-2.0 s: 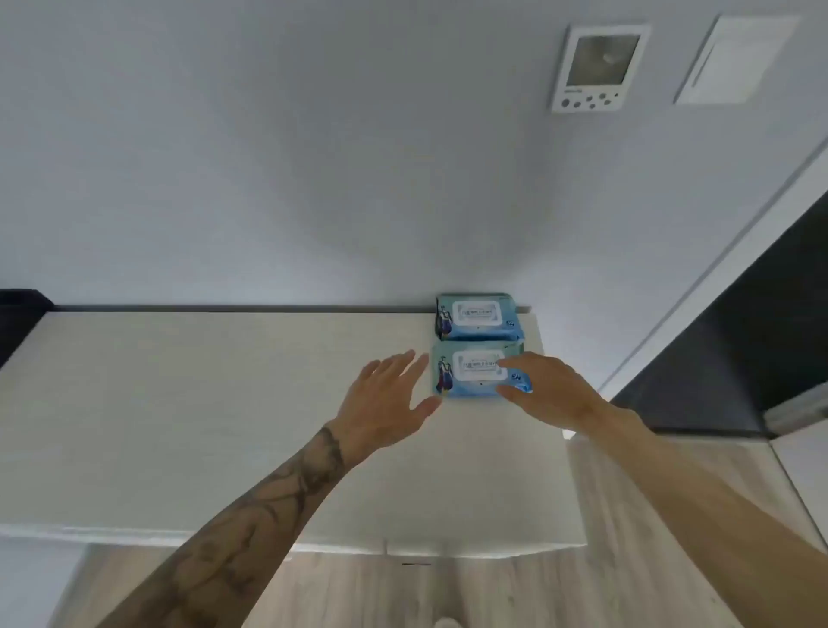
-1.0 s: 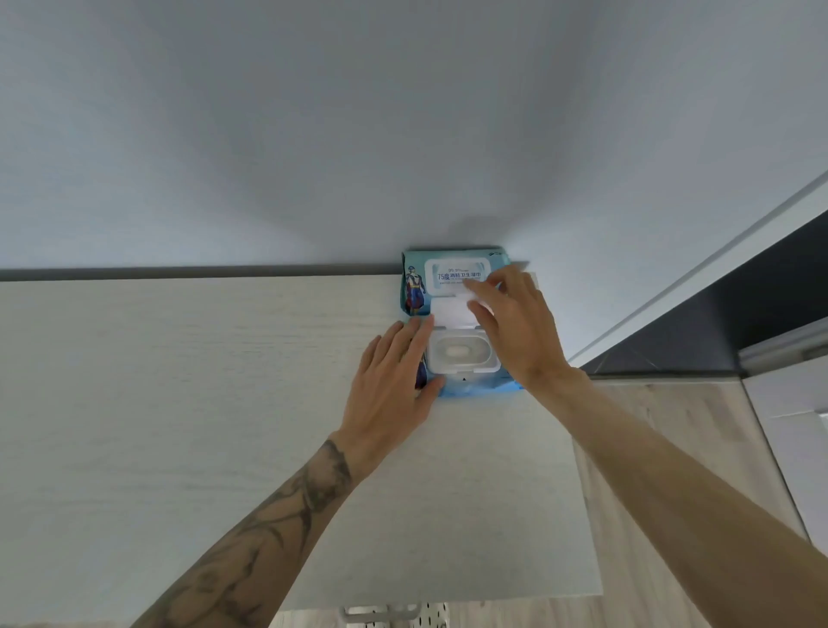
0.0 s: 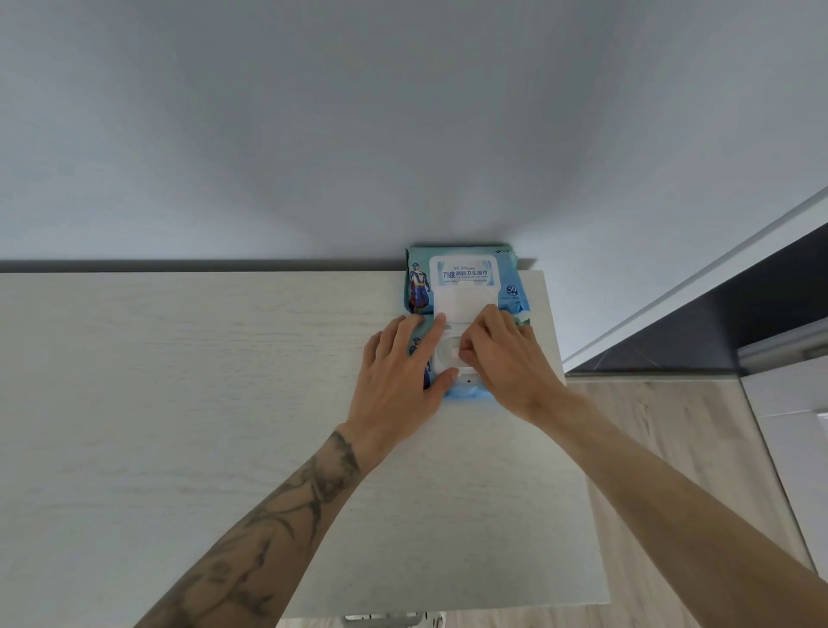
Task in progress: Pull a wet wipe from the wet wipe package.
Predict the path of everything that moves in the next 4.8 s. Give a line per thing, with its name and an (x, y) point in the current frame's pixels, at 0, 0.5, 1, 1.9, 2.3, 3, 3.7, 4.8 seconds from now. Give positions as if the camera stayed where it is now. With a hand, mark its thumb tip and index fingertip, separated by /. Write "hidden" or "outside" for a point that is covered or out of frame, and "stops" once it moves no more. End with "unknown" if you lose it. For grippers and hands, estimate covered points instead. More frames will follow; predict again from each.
white wet wipe: hidden hidden (466, 348) (504, 296) (512, 294) (506, 307) (507, 307) (503, 300)
left hand: (451, 367)/(433, 313) (452, 366)/(433, 310) (451, 365)/(433, 309) (455, 366)/(429, 301) (457, 346)/(440, 310) (466, 369)/(455, 339) (456, 357)/(457, 336) (465, 354)/(461, 334)
right hand: (463, 346)/(469, 345) (464, 352)/(470, 341) (474, 344)/(478, 343) (531, 295)/(540, 298) (537, 295)/(550, 294) (534, 308)/(548, 309) (537, 307)/(548, 306) (528, 303)/(543, 302)

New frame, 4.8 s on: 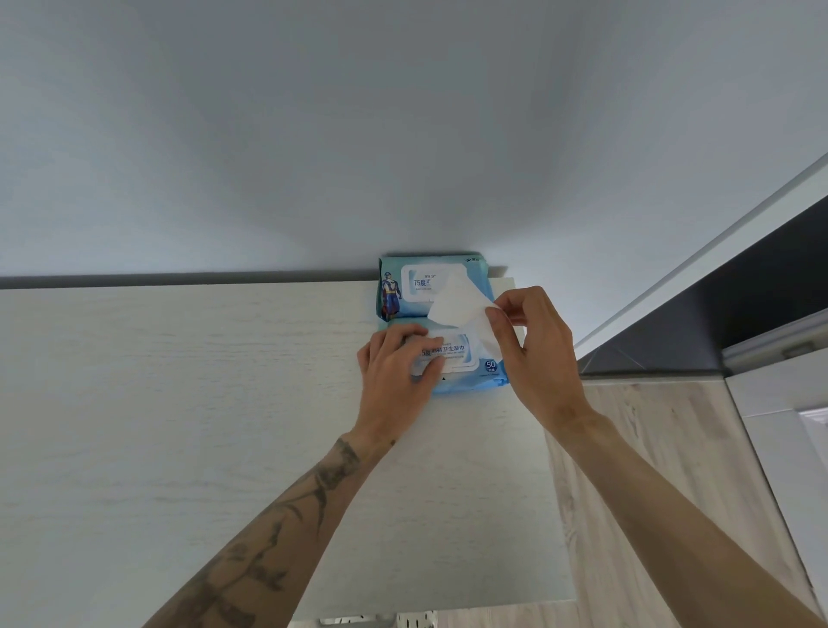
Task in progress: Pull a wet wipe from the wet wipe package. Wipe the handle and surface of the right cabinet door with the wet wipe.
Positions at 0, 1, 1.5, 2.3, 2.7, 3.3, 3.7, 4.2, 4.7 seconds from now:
white wet wipe: (464, 307) (413, 502) outside outside (389, 624) (371, 625) outside outside outside
left hand: (436, 360)/(432, 340) (321, 526)/(323, 485) outside/(253, 610) (262, 596)/(248, 583) (268, 591)/(249, 573) (266, 598)/(243, 582) (269, 582)/(218, 589) (275, 581)/(225, 588) (274, 580)/(225, 587)
right hand: (490, 310)/(501, 309) (450, 504)/(442, 484) outside outside outside/(397, 623) (378, 627)/(374, 626) outside/(361, 627) outside outside

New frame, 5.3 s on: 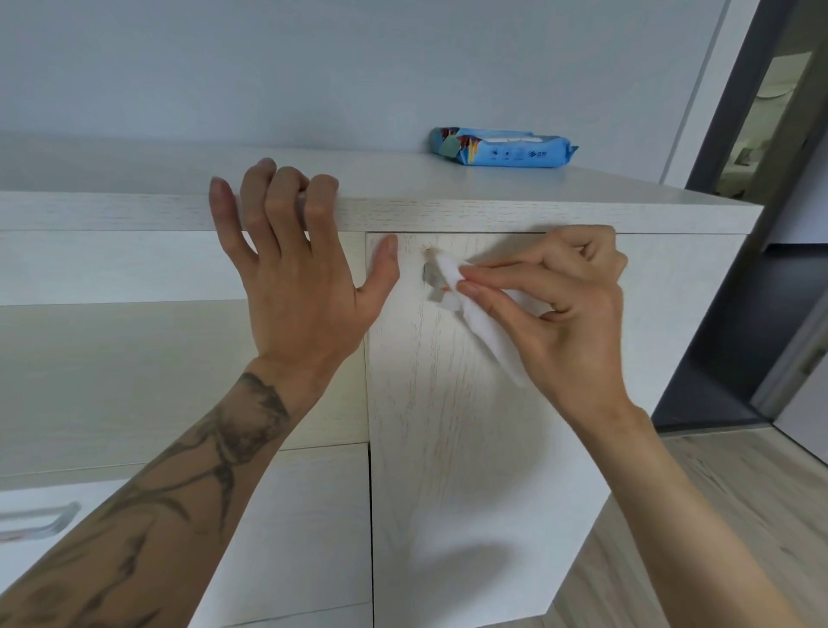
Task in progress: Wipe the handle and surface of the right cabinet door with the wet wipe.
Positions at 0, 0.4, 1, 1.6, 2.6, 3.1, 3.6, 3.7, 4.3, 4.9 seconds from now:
white wet wipe: (471, 308) (470, 304) (428, 276) (419, 268) (537, 322) (536, 321) (431, 310) (432, 306) (426, 323) (427, 331)
right hand: (478, 284)/(476, 270) (478, 283)/(477, 268) (450, 277)/(449, 266) (433, 273)/(432, 267) (558, 285)/(552, 271) (554, 285)/(551, 272) (433, 283)/(427, 281) (447, 283)/(439, 280) (432, 260)/(434, 255) (435, 260)/(441, 262)

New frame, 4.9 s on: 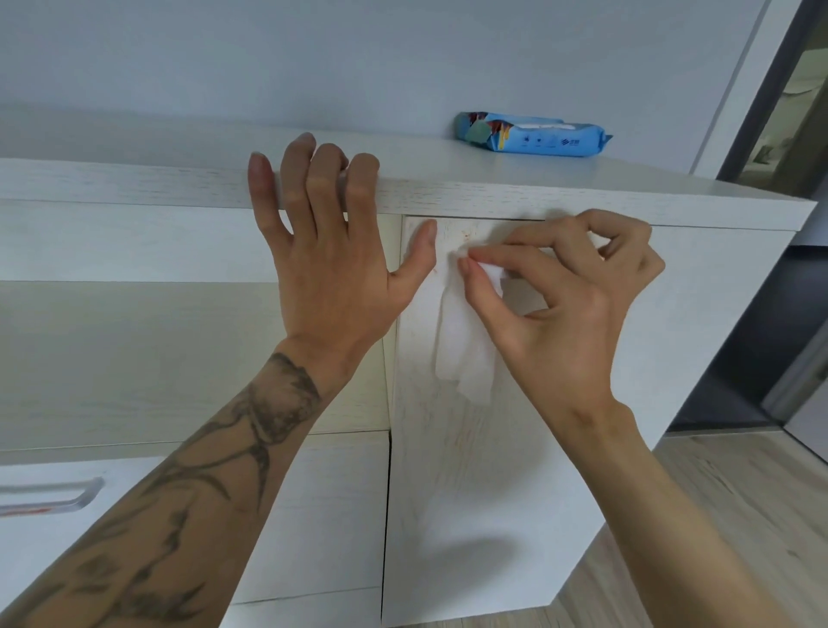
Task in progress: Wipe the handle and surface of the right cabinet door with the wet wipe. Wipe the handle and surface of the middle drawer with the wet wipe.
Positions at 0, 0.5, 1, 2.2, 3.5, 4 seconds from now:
white wet wipe: (464, 320) (468, 322) (482, 322) (559, 319) (151, 482) (12, 557)
left hand: (414, 213)/(354, 172) (415, 213)/(355, 172) (411, 213)/(352, 173) (411, 212)/(350, 170) outside outside
right hand: (477, 247)/(481, 249) (476, 252)/(482, 251) (504, 261)/(504, 258) (578, 268)/(577, 259) (161, 436)/(170, 427) (22, 518)/(22, 511)

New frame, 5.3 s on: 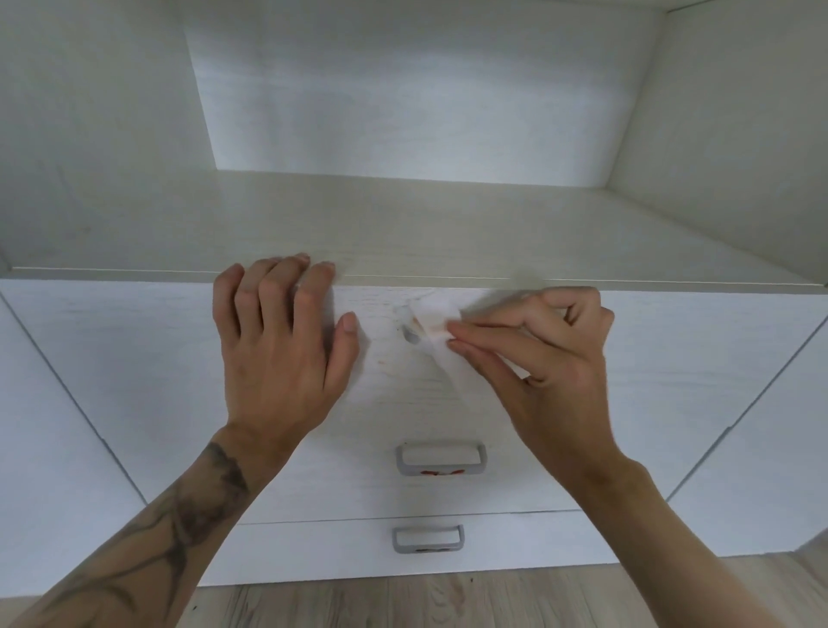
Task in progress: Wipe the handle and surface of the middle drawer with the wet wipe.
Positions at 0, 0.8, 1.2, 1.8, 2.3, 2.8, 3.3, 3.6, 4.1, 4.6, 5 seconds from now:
white wet wipe: (446, 339) (457, 349) (428, 339) (407, 311) (407, 313) (494, 340) (538, 336) (517, 334) (517, 339) (429, 322) (418, 312)
right hand: (464, 337)/(464, 325) (473, 334)/(474, 326) (436, 328)/(439, 324) (416, 318)/(417, 327) (415, 316)/(418, 328) (510, 334)/(514, 330) (562, 333)/(561, 324) (529, 339)/(527, 322) (526, 355)/(534, 337) (433, 330)/(435, 336) (408, 326)/(409, 328)

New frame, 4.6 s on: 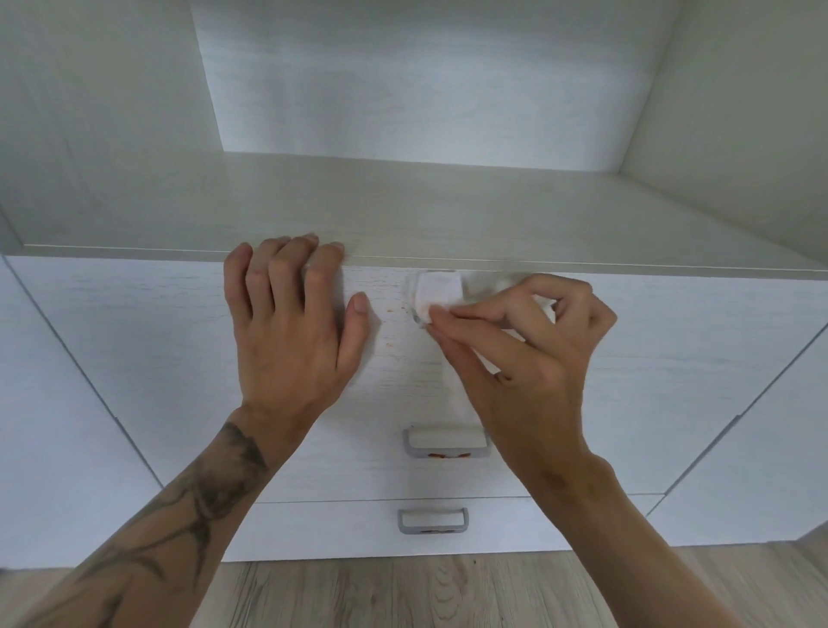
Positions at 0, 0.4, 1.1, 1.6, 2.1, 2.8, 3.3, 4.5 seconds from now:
white wet wipe: (439, 304) (427, 295) (425, 303) (489, 309) (544, 365) (471, 443) (456, 455) (445, 456)
left hand: (342, 282)/(314, 248) (342, 282)/(314, 248) (343, 283)/(315, 249) (344, 283)/(316, 246) (338, 303)/(311, 237) (367, 429)/(347, 378) stops
right hand: (443, 312)/(445, 318) (418, 308)/(418, 310) (432, 322)/(436, 314) (506, 326)/(505, 317) (551, 385)/(558, 373) (475, 464)/(473, 447) (467, 456)/(466, 445) (450, 454)/(454, 446)

